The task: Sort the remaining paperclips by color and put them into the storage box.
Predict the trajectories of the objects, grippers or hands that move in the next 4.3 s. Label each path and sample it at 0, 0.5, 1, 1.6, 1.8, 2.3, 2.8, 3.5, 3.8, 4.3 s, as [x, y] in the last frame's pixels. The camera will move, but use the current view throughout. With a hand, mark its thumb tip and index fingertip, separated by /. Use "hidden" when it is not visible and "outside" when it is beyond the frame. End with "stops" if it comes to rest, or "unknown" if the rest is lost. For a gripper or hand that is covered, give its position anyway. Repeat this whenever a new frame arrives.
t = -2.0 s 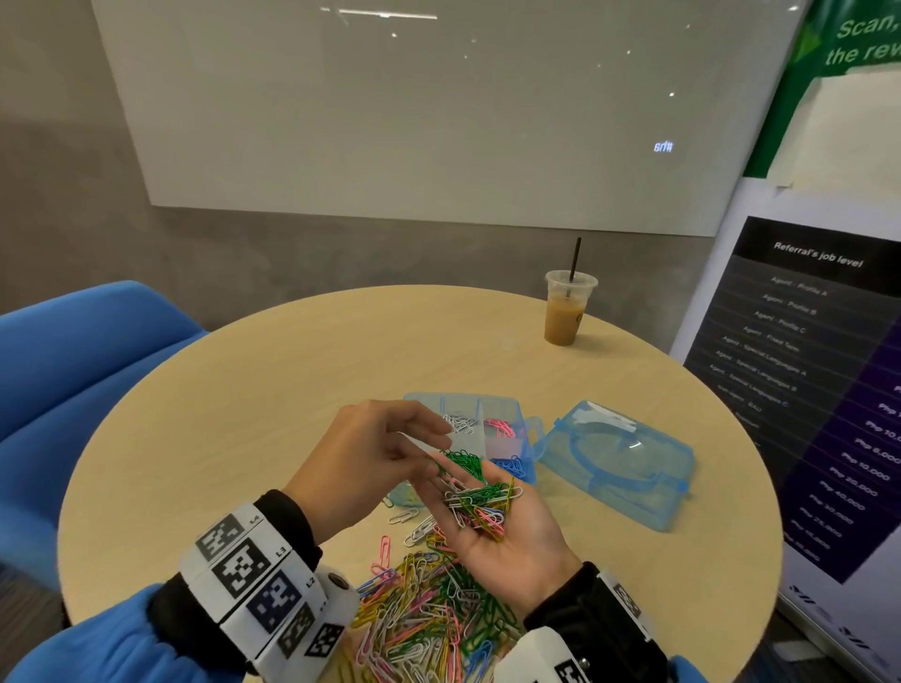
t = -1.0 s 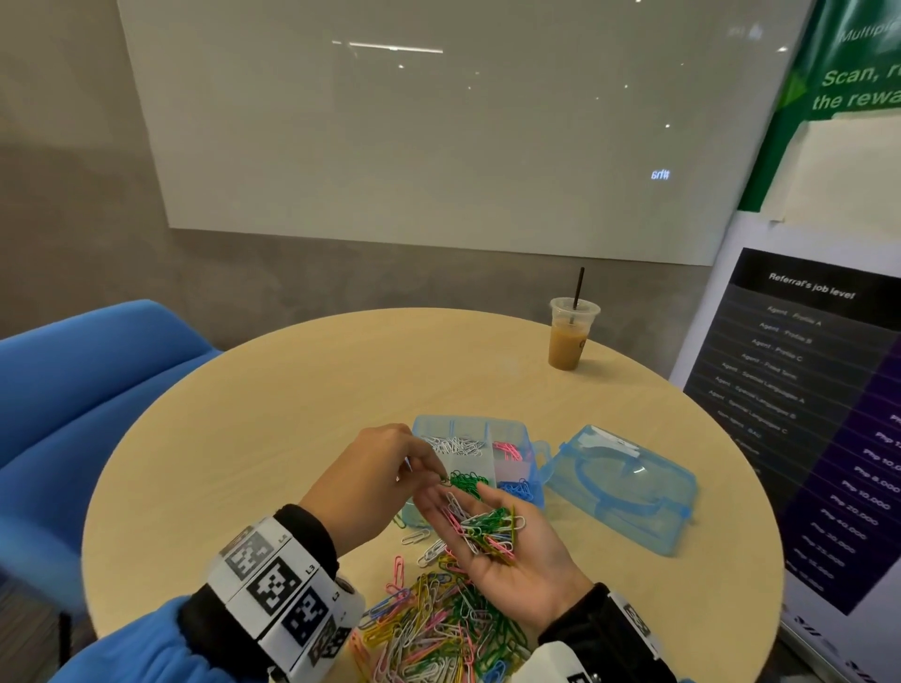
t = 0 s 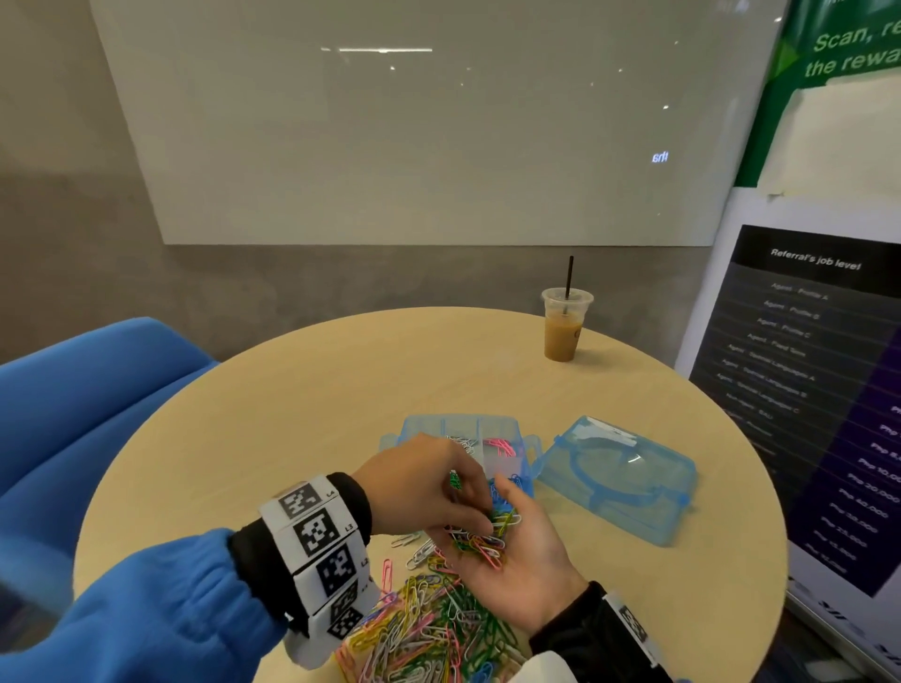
green paperclip: hidden [482, 510] [468, 468] hidden hidden hidden hidden hidden hidden hidden
white paperclip: hidden hidden hidden hidden [472, 511] [461, 492] [447, 416] [460, 449] [439, 432] [436, 434]
left hand: [499, 529]/[491, 510] [491, 500]/[483, 499] [475, 452]/[466, 455] [482, 521]/[486, 510] [482, 524]/[486, 514] [479, 481]/[476, 483] [453, 410]/[451, 420] [458, 448]/[455, 445] [438, 424]/[436, 421] [430, 428]/[434, 415]
right hand: [487, 470]/[434, 487] [480, 471]/[425, 483] [486, 478]/[417, 505] [500, 469]/[436, 488] [496, 471]/[435, 488] [490, 472]/[425, 495] [486, 474]/[419, 505] stops

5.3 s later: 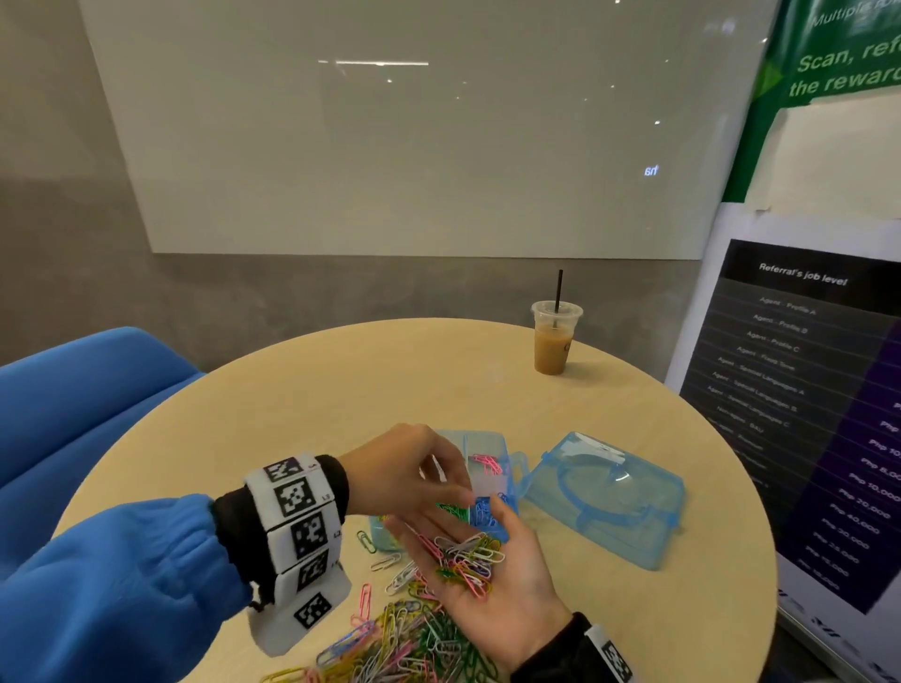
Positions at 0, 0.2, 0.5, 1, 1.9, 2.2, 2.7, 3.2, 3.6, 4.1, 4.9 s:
small bunch of white paperclips: hidden hidden hidden [463, 537] [459, 522] [455, 515] [460, 551] [453, 524] [440, 522] [439, 458] [417, 448]
left hand: [474, 493]/[467, 491] [478, 551]/[473, 530] [468, 547]/[468, 536] [459, 532]/[453, 531] [464, 523]/[455, 516] [458, 516]/[451, 511] [460, 545]/[453, 538] [451, 523]/[444, 515] [438, 510]/[456, 521] [428, 448]/[440, 449] [427, 431]/[409, 445]
right hand: [483, 485]/[407, 513] [483, 483]/[417, 512] [486, 483]/[427, 515] [479, 484]/[416, 511] [469, 489]/[412, 522] [470, 490]/[406, 524] [470, 491]/[413, 519] [470, 491]/[407, 522] [468, 492]/[401, 517] [467, 496]/[398, 525] [461, 496]/[392, 528]

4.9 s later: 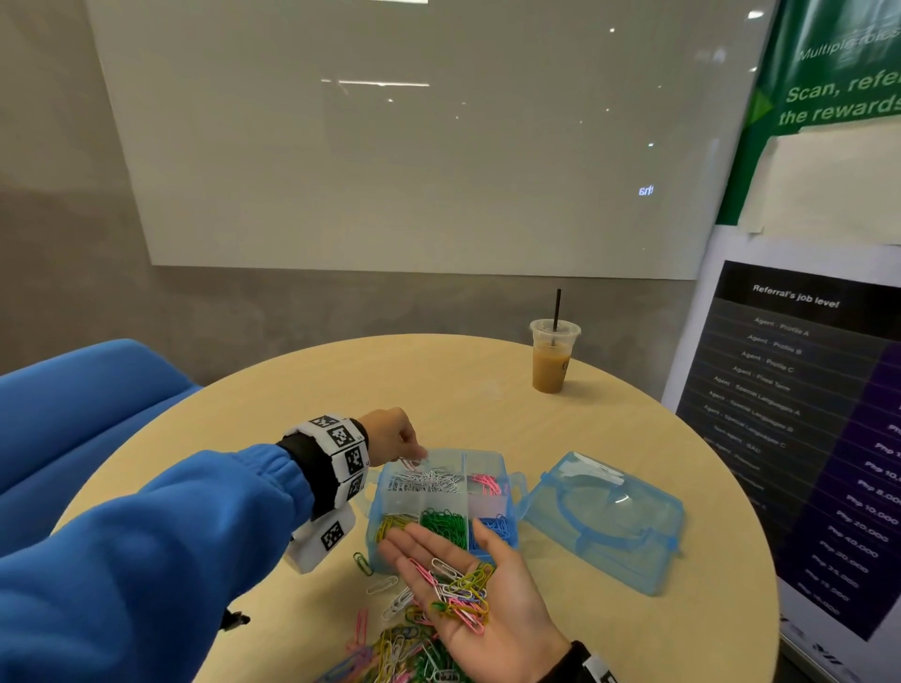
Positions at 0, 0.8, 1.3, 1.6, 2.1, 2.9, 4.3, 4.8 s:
pink paperclip: hidden hidden hidden hidden hidden hidden [469, 586] [453, 558]
left hand: [426, 449]/[407, 463] [400, 483]/[392, 471] [411, 469]/[395, 459] [408, 456]/[402, 452] [418, 463]/[399, 457] [447, 535]/[455, 525] [470, 585]/[471, 584] [452, 552]/[467, 553]
right hand: [460, 517]/[391, 550] [459, 514]/[390, 548] [460, 514]/[389, 552] [459, 514]/[391, 550] [461, 513]/[392, 546] [499, 497]/[415, 533] [489, 499]/[432, 549] [476, 508]/[407, 541]

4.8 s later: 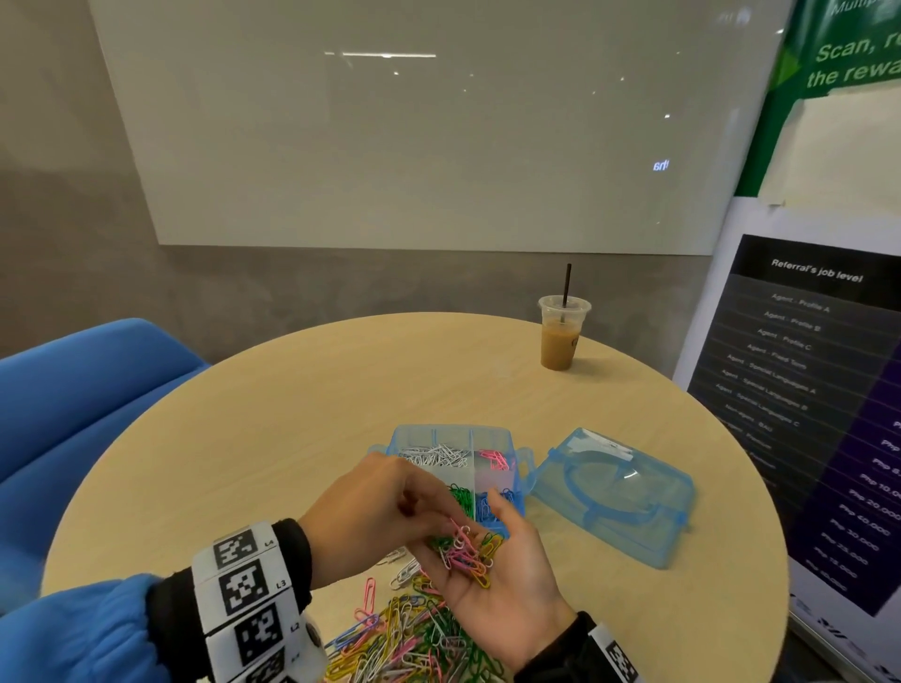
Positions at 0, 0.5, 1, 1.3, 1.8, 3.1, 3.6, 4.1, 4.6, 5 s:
handful of mixed-color paperclips: [469, 555] [461, 559] [453, 566] [452, 565] [451, 569] hidden hidden hidden hidden hidden
pink paperclip: [459, 530] [439, 504] [433, 517] [446, 516] [470, 426] [392, 468] [391, 465] [429, 428] hidden hidden
yellow paperclip: hidden hidden hidden hidden [466, 443] [391, 495] [392, 490] [473, 461] [531, 467] [518, 480]
left hand: [458, 524]/[474, 525] [435, 496]/[442, 496] [430, 511]/[436, 509] [443, 511]/[451, 510] [464, 424]/[464, 425] [393, 484]/[398, 480] [392, 475]/[396, 476] [425, 425]/[425, 438] [484, 416]/[475, 431] [415, 485]/[412, 480]
right hand: [483, 482]/[414, 513] [433, 512]/[402, 516] [422, 525]/[400, 533] [422, 523]/[400, 528] [425, 518]/[390, 536] [398, 478]/[394, 526] [401, 484]/[393, 523] [480, 464]/[472, 497] [540, 475]/[539, 506] [531, 485]/[533, 517]

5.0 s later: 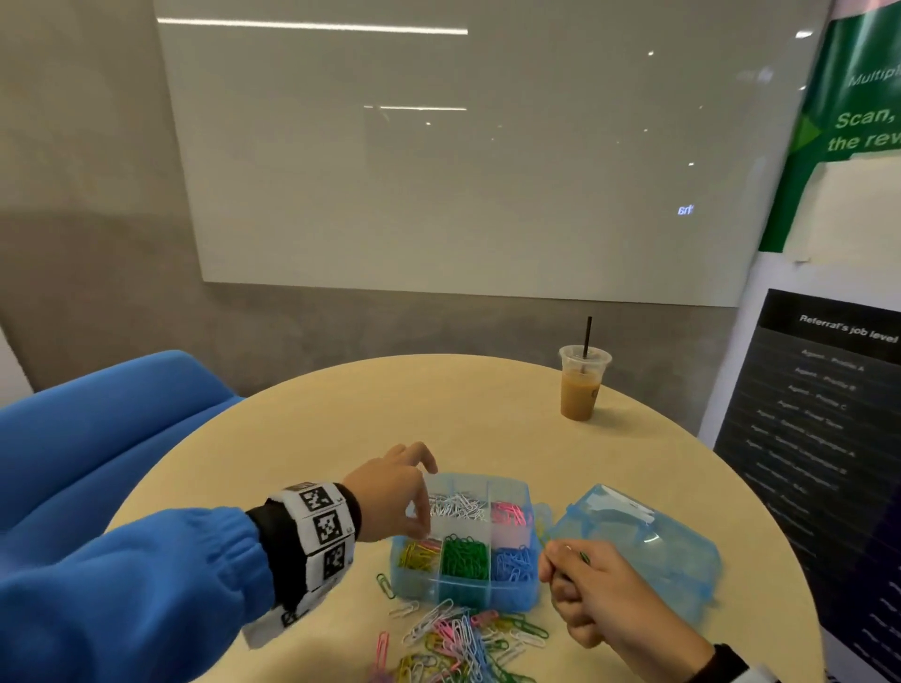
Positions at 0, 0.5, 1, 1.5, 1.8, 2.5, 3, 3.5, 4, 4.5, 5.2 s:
handful of mixed-color paperclips: hidden hidden hidden hidden hidden hidden [538, 614] [536, 609] [519, 616] [491, 639] [489, 638]
yellow paperclip: [534, 539] [516, 556] [466, 532] [428, 547] hidden hidden hidden hidden hidden hidden hidden
yellow paperclip: hidden hidden hidden hidden hidden hidden hidden hidden hidden [413, 574] [395, 572]
left hand: [431, 537]/[428, 531] [431, 537]/[432, 537] [425, 531]/[419, 525] [426, 520]/[409, 514] [425, 540]/[422, 529] [446, 510]/[443, 510] [530, 477]/[526, 493] [542, 589]/[525, 569] [516, 603]/[492, 600] [472, 593]/[440, 606] [459, 584]/[441, 594]
right hand: [547, 545]/[548, 580] [516, 553]/[521, 598] [472, 540]/[472, 567] [443, 538]/[440, 569] [466, 549]/[466, 593] [501, 576]/[512, 624] [507, 565]/[475, 581] [524, 554]/[480, 561] [517, 561]/[462, 554] [489, 576]/[427, 584] [484, 571]/[429, 576]

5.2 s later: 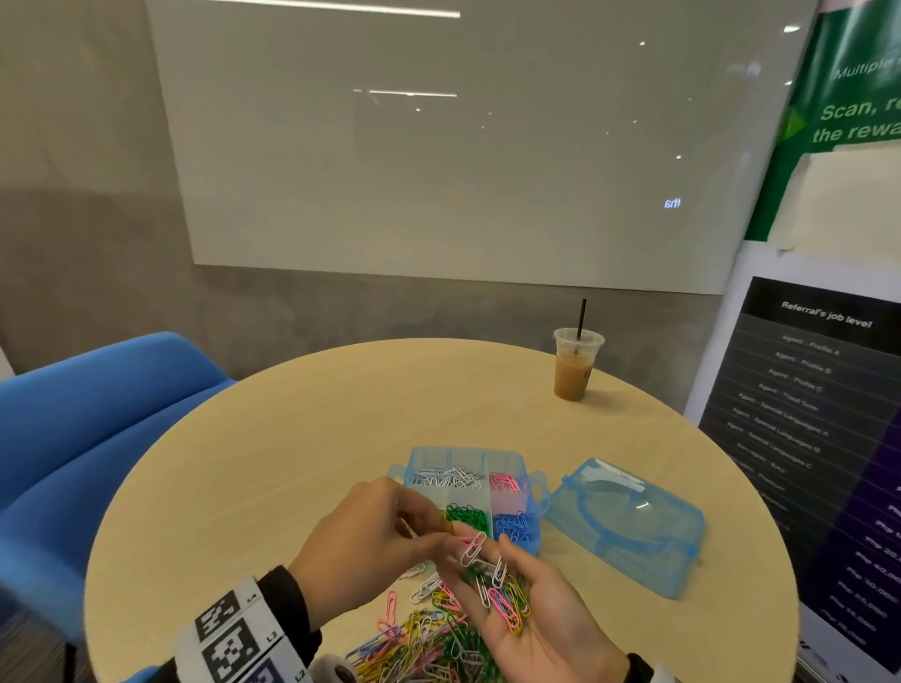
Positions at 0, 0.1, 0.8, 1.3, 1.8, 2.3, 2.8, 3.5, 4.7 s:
handful of mixed-color paperclips: [497, 589] [500, 584] [541, 588] [565, 576] [554, 574] [541, 587] [535, 588] [534, 590] [542, 587]
yellow paperclip: [408, 530] [405, 527] [480, 442] [489, 438] [429, 496] hidden hidden hidden hidden
left hand: [469, 539]/[451, 549] [465, 535]/[448, 546] [487, 457]/[478, 470] [495, 452]/[491, 461] [442, 495]/[420, 485] [529, 550]/[522, 536] [541, 540]/[528, 535] [537, 544]/[526, 530] [542, 551]/[551, 549]
right hand: [491, 529]/[440, 534] [493, 528]/[443, 536] [519, 534]/[478, 528] [547, 513]/[500, 523] [545, 523]/[496, 524] [530, 522]/[488, 532] [531, 526]/[485, 526] [527, 524]/[472, 523] [529, 519]/[484, 511]

